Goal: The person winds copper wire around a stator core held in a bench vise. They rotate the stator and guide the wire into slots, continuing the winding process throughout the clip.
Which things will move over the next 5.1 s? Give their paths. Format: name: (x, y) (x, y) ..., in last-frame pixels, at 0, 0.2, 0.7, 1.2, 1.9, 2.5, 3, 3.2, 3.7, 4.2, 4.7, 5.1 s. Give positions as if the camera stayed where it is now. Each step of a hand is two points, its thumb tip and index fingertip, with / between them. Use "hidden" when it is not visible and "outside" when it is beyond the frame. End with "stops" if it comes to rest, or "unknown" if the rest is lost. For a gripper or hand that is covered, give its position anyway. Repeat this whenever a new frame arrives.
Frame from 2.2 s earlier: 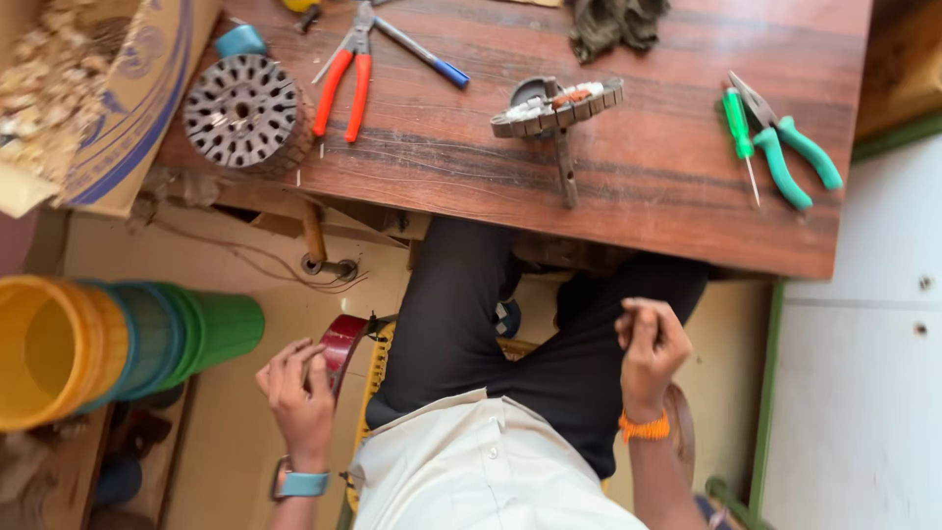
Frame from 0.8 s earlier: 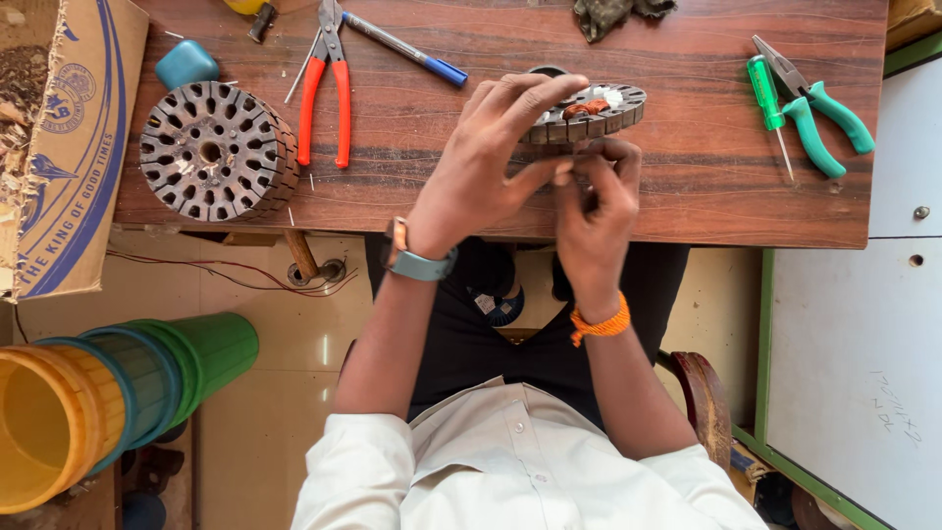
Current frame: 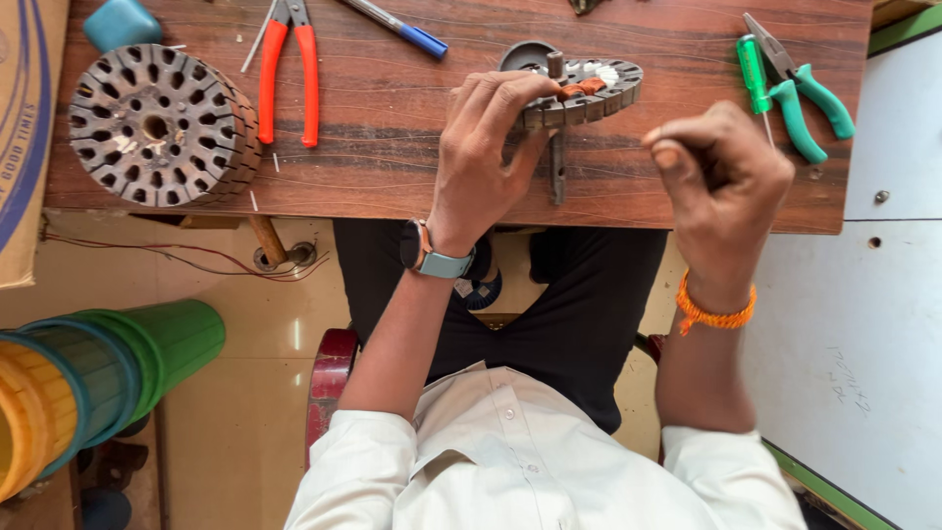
slotted stator core on shaft: (568, 100) (563, 95) (574, 99) (576, 99) (564, 90) (569, 84) (565, 79) (568, 79) (566, 83) stops
thin copper wire: (633, 135) (622, 85) (614, 161) (619, 116) (565, 45) (582, 44) (568, 93) (576, 104) (604, 155) (613, 60) (566, 32) (562, 12)
left hand: (549, 126)/(550, 86) (545, 124)/(545, 88) (579, 129)/(554, 83) (568, 127)/(553, 86) (566, 126)/(547, 80) (583, 48)/(595, 36) (566, 64)/(580, 48) (567, 65)/(581, 49) (572, 116)/(562, 47) (562, 110)/(553, 70) (559, 125)/(550, 71) (581, 34)/outside
right hand: (652, 134)/(654, 138) (644, 76)/(652, 78) (629, 162)/(635, 154) (630, 112)/(647, 114) (568, 34)/(596, 17) (581, 47)/(600, 34) (577, 125)/(587, 116) (582, 127)/(584, 121) (626, 165)/(620, 153) (638, 57)/(636, 60) (575, 23)/(590, 11) (570, 5)/outside

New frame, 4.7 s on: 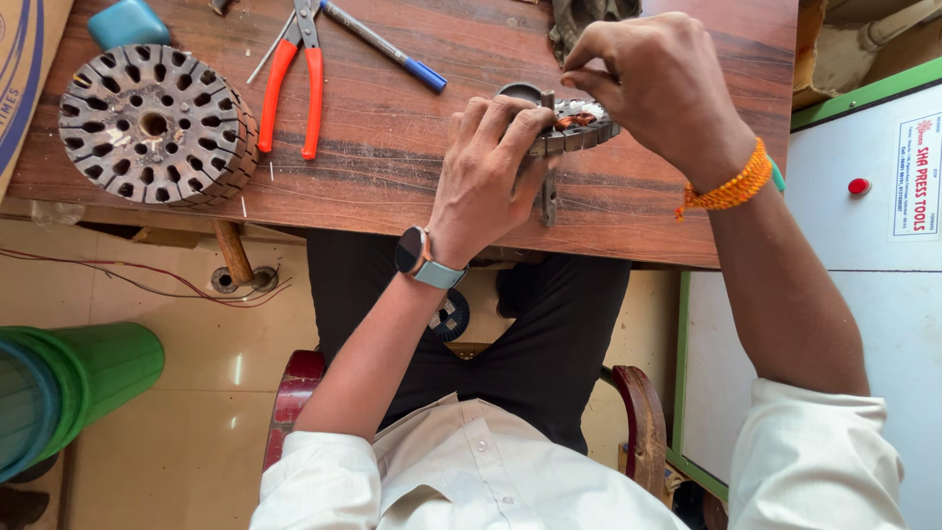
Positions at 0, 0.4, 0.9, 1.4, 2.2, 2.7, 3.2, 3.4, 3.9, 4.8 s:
thin copper wire: (559, 84) (556, 66) (568, 130) (565, 152) (618, 136) (573, 86) (549, 49) (563, 78) (566, 62) (575, 148)
left hand: (550, 163)/(547, 114) (573, 86)/(565, 53) (561, 122)/(573, 106) (561, 119)/(577, 96) (553, 150)/(543, 113) (547, 152)/(541, 114) (568, 94)/(549, 53) (567, 104)/(573, 97) (593, 100)/(589, 86) (554, 98)/(558, 88)
right hand: (567, 77)/(581, 68) (563, 61)/(587, 50) (572, 141)/(581, 125) (574, 178)/(571, 171) (635, 136)/(634, 138) (586, 78)/(594, 75) (563, 50)/(571, 39) (575, 60)/(580, 55) (576, 42)/(585, 41) (583, 155)/(594, 166)

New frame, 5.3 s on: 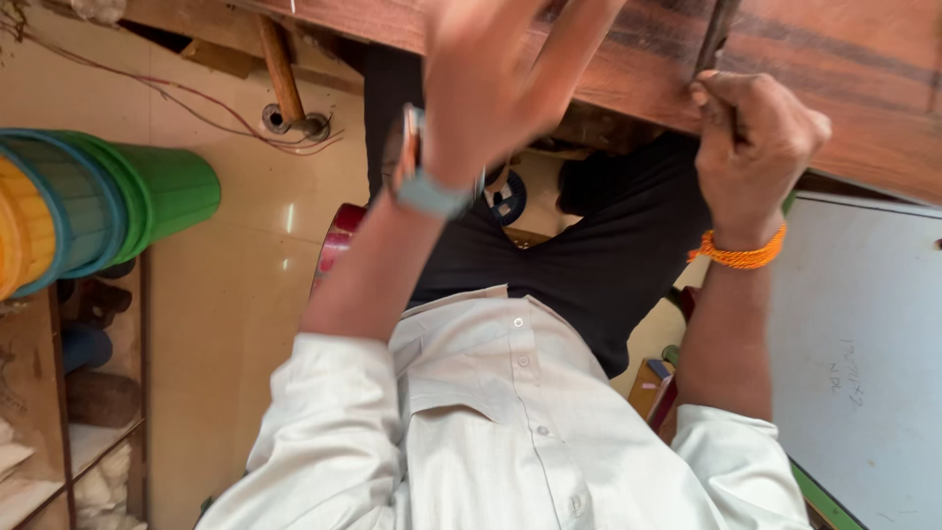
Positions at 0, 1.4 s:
left hand: (587, 50)/(591, 29) outside
right hand: (726, 86)/(711, 87) (662, 72)/(670, 62)

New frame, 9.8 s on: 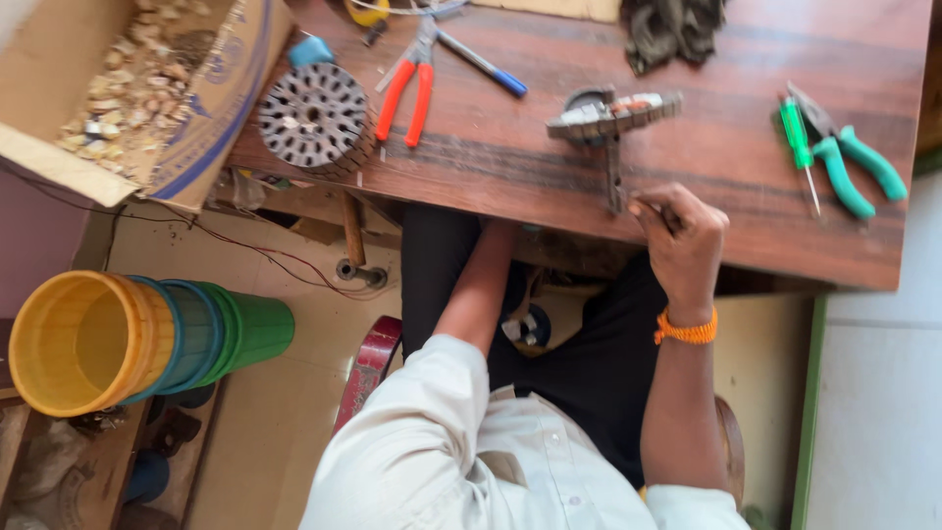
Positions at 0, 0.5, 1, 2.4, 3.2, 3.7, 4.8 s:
thin copper wire: (630, 202) (604, 209) (595, 218) (660, 151) (627, 77) (627, 91) (624, 125)
left hand: (559, 157)/(525, 132) (597, 202)/(604, 137) (584, 151)/(590, 100) (623, 146)/(608, 113) (614, 132)/(593, 68) (619, 100)/(633, 101) (619, 112)/(635, 102)
right hand: (629, 200)/(642, 203) (611, 214)/(618, 212) (598, 226)/(605, 224) (678, 156)/(675, 153) (641, 70)/(648, 64) (636, 76)/(652, 67) (629, 146)/(634, 147)

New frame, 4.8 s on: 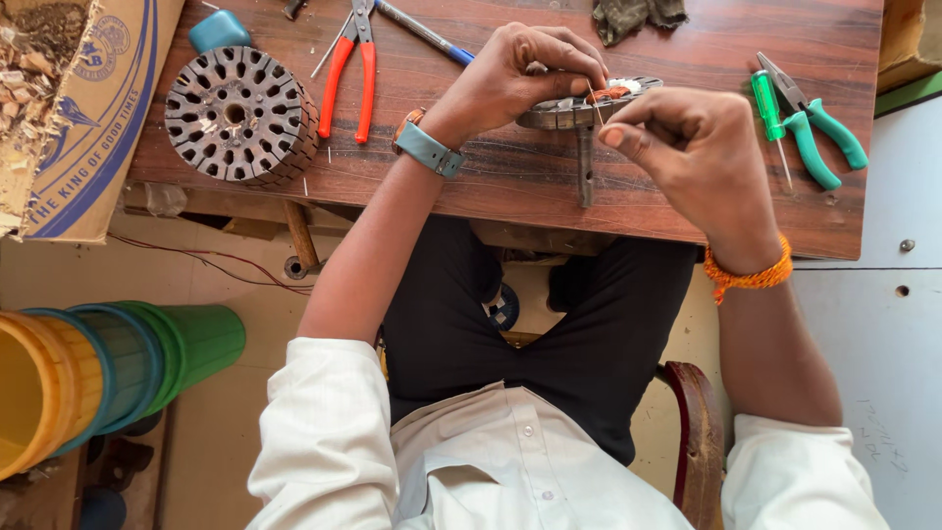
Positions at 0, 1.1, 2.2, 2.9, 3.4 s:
thin copper wire: (596, 107) (651, 129) (588, 46) (599, 118) (601, 159)
left hand: (589, 91)/(605, 79) (597, 134)/(588, 96) (593, 77)/(582, 41) (595, 104)/(606, 90) (608, 112)/(609, 67)
right hand: (606, 132)/(610, 133) (667, 130)/(665, 126) (601, 42)/(616, 30) (602, 133)/(614, 122) (610, 178)/(606, 174)

